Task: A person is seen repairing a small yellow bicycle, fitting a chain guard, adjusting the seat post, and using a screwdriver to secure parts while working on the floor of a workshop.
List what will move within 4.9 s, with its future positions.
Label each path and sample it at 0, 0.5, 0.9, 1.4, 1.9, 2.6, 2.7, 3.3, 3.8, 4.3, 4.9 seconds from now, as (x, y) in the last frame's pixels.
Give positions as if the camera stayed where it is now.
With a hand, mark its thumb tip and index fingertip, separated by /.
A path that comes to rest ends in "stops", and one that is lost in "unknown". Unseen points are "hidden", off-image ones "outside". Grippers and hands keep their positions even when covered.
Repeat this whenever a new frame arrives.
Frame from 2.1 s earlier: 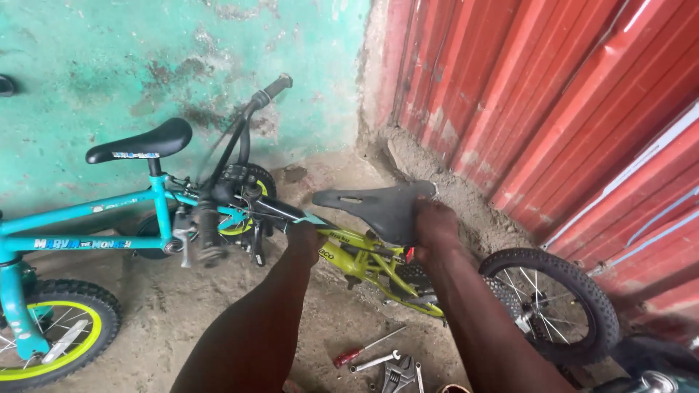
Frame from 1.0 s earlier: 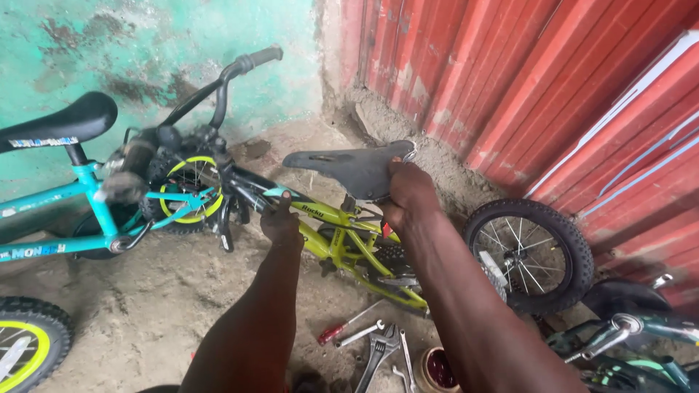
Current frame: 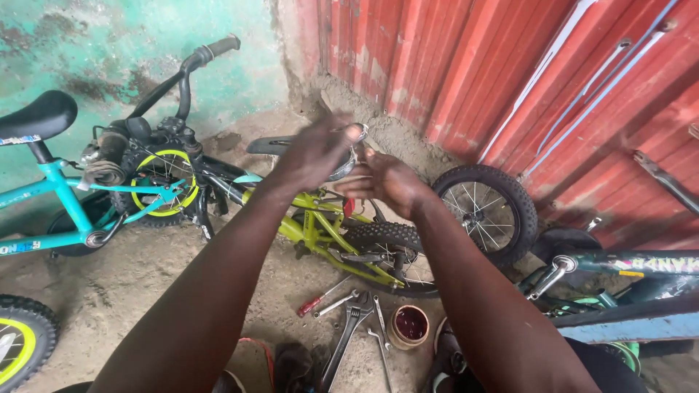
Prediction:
small yellow bicycle: (309, 218) (322, 216) (322, 223) (320, 226) (328, 200) (326, 205) (323, 200) (327, 189) (366, 181) (395, 188) (400, 185)
open jar of red grease: (410, 326) (410, 326) (410, 326) (410, 326) (410, 326) (410, 326) (410, 326) (410, 326) (428, 325) (455, 338) (519, 282)
left hand: (351, 132)/(348, 116) (326, 146)/(322, 127) (174, 140)/(150, 154) (220, 123)/(209, 128) (250, 111)/(196, 140) (406, 370)/(392, 317) (414, 368)/(400, 314) (400, 196)/(399, 216) (440, 158)/(416, 143) (493, 207)/(484, 179) (497, 286)/(486, 254)
right hand: (371, 151)/(358, 153) (361, 123)/(347, 139) (360, 154)/(357, 154) (363, 145)/(358, 140) (367, 127)/(347, 131) (362, 127)/(344, 133) (361, 127)/(342, 136) (383, 136)/(358, 145) (414, 318)/(444, 317) (440, 338)/(477, 329) (514, 290)/(538, 273)

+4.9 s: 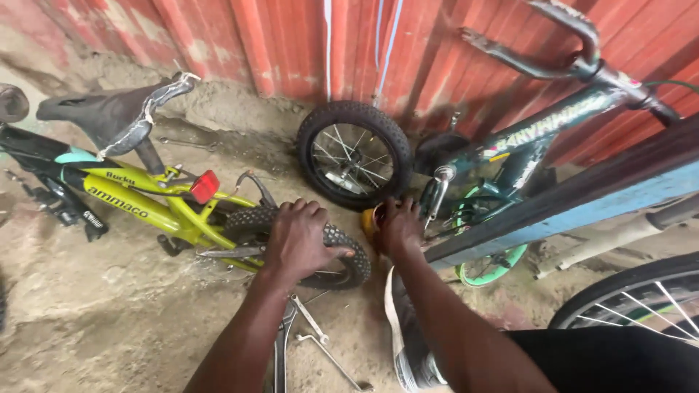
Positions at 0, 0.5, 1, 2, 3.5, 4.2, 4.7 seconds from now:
small yellow bicycle: (180, 205) (166, 228) (101, 245) (18, 370) (43, 345) (91, 344) (83, 346)
open jar of red grease: (382, 217) (398, 222) stops
left hand: (348, 257)/(323, 229) (339, 272)/(318, 244) (212, 258)/(222, 258) outside (118, 378)/outside (151, 370)/outside (148, 372)/outside
right hand: (376, 234)/(389, 206) (339, 204)/(337, 217) (246, 289)/(270, 285) outside (191, 371)/(186, 380) (291, 338)/(289, 338) (306, 329)/(313, 328)

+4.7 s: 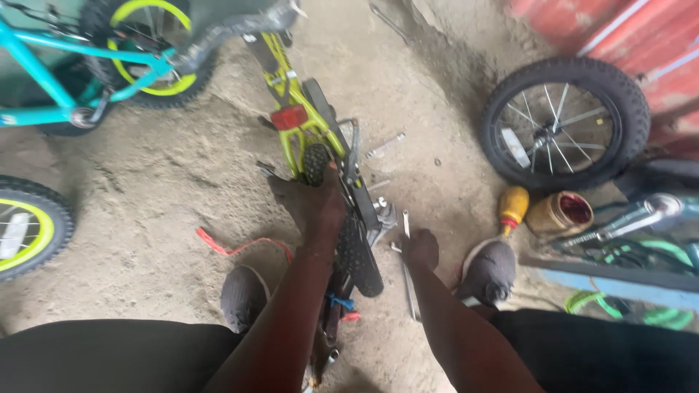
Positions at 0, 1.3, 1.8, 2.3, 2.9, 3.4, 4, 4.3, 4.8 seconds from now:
small yellow bicycle: (293, 115) (305, 89) (318, 99) (304, 97) (323, 98) (303, 106) (279, 105) (288, 101) (304, 106)
left hand: (331, 166)/(274, 170) (328, 154)/(294, 157) (303, 155)/(299, 167) (343, 158)/(315, 161) (365, 163)/(333, 164) (383, 180)/(343, 174) (348, 181)/(316, 174) (347, 174)/(307, 160) (340, 170)/(308, 169)
right hand: (413, 232)/(417, 236) (395, 198)/(397, 197) (329, 211)/(355, 174) (366, 194)/(356, 207) outside outside (551, 367)/(530, 364) (602, 329)/(569, 318) (396, 298)/(391, 269)

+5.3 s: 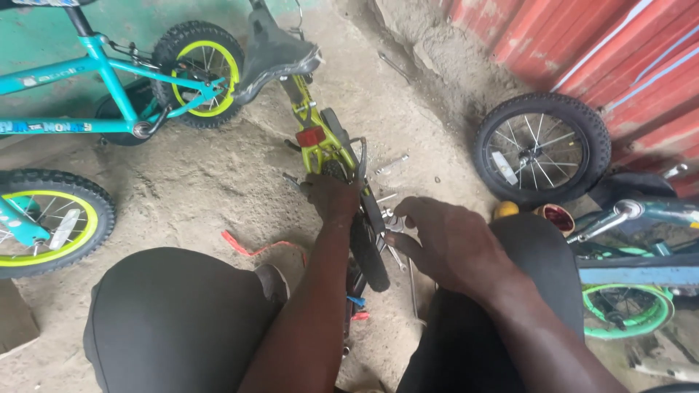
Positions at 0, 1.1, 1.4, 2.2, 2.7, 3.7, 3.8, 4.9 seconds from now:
small yellow bicycle: (315, 133) (295, 147) (296, 157) (300, 181) stops
folding hex key multi-tool: (546, 377) (546, 377) (546, 377) (546, 377) (560, 324) (626, 76) (532, 73) (390, 173)
left hand: (353, 182)/(321, 177) (332, 200)/(317, 188) (332, 208)/(328, 203) (669, 249)/(642, 227) outside/(661, 390) (662, 50)/(621, 94) (558, 26)/(542, 84) (403, 186)/(374, 147)
right hand: (395, 238)/(403, 215) (363, 291)/(377, 274) (363, 294)/(367, 271) (673, 271)/(664, 253) outside/(622, 388) (607, 95)/(623, 61) (528, 90)/(536, 46) (406, 172)/(395, 164)

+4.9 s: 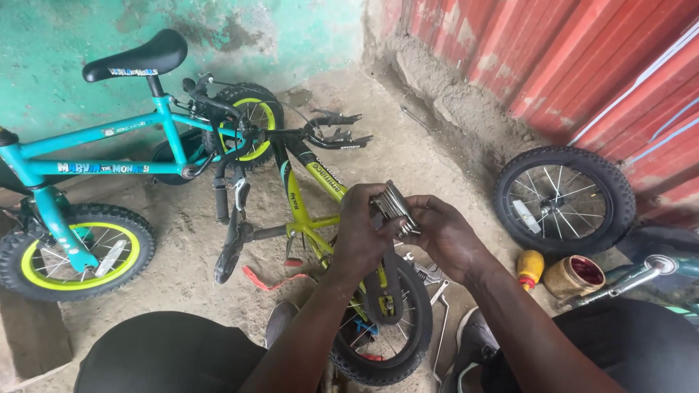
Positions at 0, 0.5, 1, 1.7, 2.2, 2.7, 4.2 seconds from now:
folding hex key multi-tool: (396, 211) (419, 214) (418, 217) (420, 218) (418, 223) (418, 220) (420, 217)
left hand: (408, 223)/(383, 187) (422, 222)/(409, 189) (425, 229)/(414, 191) (426, 231)/(415, 192) (430, 227)/(418, 195) (406, 200)/(409, 210) (390, 190)/(396, 215)
right hand: (410, 211)/(402, 203) (428, 190)/(412, 202) (434, 194)/(418, 204) (440, 199)/(411, 218) (434, 199)/(409, 223) (443, 196)/(409, 210) (402, 217)/(421, 188)

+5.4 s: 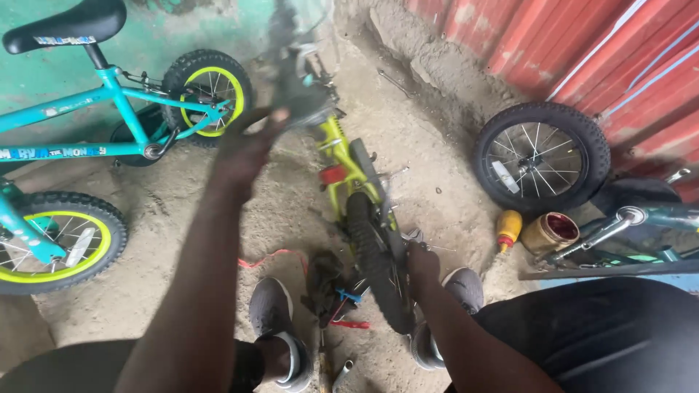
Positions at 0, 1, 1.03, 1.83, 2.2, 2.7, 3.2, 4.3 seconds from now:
folding hex key multi-tool: (408, 249) (395, 199) (394, 198) (401, 196) (397, 194) (401, 187) (414, 181) (407, 202)
left hand: (281, 113)/(270, 117) (378, 178)/(369, 177) (382, 180)/(372, 178) (387, 181)/(381, 184) (390, 182)/(384, 186) (381, 182)/(375, 184) (386, 180)/(375, 175) (387, 181)/(387, 181)
right hand: (411, 243)/(413, 257) (401, 184)/(398, 190) (399, 183)/(398, 187) (407, 184)/(411, 184) (395, 179)/(402, 187) (392, 185)/(407, 184) (416, 187)/(418, 178) (403, 179)/(402, 185)

